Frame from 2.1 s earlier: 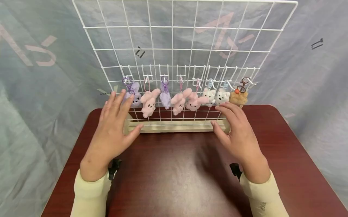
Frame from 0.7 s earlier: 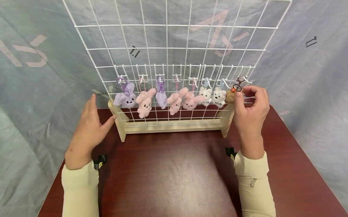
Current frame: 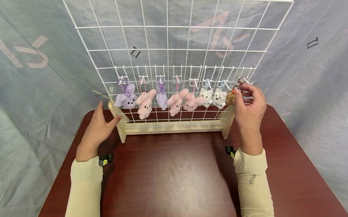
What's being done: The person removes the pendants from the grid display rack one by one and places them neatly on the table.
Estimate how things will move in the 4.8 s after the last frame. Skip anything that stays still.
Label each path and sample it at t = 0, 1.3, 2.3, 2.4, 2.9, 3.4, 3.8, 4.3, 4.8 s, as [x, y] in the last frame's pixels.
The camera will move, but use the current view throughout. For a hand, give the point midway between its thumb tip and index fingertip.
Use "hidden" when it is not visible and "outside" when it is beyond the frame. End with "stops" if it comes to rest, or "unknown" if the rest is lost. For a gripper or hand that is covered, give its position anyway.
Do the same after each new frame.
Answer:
brown plush capybara pendant: [231, 98] [225, 101] [225, 103] [225, 103] [231, 110] [231, 114] [235, 119] [225, 129] [221, 131]
left hand: [110, 107] [121, 111] stops
right hand: [241, 87] [235, 88] [236, 87] [238, 87] [241, 89] [238, 95] [224, 104] [216, 116] [210, 120]

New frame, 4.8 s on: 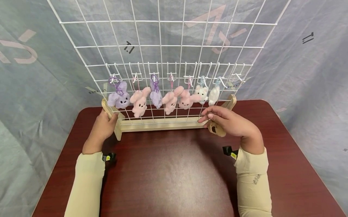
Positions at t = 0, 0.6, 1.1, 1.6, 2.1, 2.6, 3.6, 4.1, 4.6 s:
brown plush capybara pendant: [217, 129] [206, 127] [207, 136] [208, 144] [210, 152] [214, 155] stops
left hand: [115, 110] [115, 110] [114, 108] [113, 107] [114, 108] [113, 108] [110, 94] stops
right hand: [206, 118] [203, 120] [200, 128] [200, 134] [202, 144] [207, 149] [209, 151] [205, 137] [217, 108]

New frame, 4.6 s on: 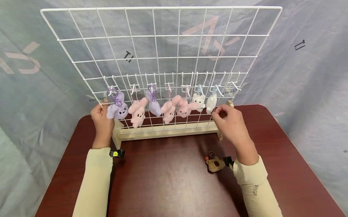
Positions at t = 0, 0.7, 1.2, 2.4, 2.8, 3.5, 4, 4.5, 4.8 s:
white plush dog pendant: [212, 102] [210, 103] [208, 105] [212, 110] [212, 110] [218, 112] [219, 116] [212, 122] [206, 129]
right hand: [215, 114] [215, 95] [211, 95] [214, 100] [218, 98] [223, 99] [223, 103] [213, 111] [205, 121]

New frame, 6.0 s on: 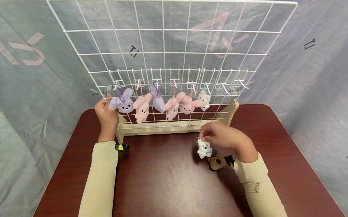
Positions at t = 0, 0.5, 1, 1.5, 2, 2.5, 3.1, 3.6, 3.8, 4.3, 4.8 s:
white plush dog pendant: [204, 149] [203, 155] [203, 160] stops
right hand: [205, 140] [204, 145] [203, 151] [202, 154] [202, 154] [200, 152] [199, 125] [200, 114] [200, 113] [199, 105] [201, 102]

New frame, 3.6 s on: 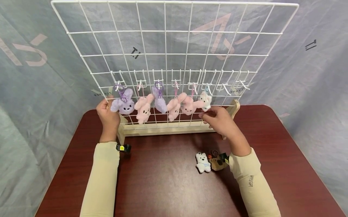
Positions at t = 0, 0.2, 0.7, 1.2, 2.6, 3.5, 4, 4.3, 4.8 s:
white plush dog pendant: [205, 101] [205, 101] [204, 100] [205, 100] [207, 110] [206, 113] [203, 121] [199, 127] [197, 134]
right hand: [202, 115] [202, 113] [201, 105] [202, 102] [206, 103] [204, 106] [199, 112] [194, 115] [190, 120]

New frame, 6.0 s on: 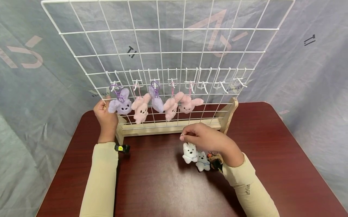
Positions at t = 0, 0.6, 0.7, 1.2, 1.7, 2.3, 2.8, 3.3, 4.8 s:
white plush dog pendant: [190, 153] [190, 159] [191, 160] [189, 164] stops
right hand: [183, 141] [186, 149] [187, 149] [184, 153] [184, 156] [185, 155] [185, 153] [180, 144] [182, 109]

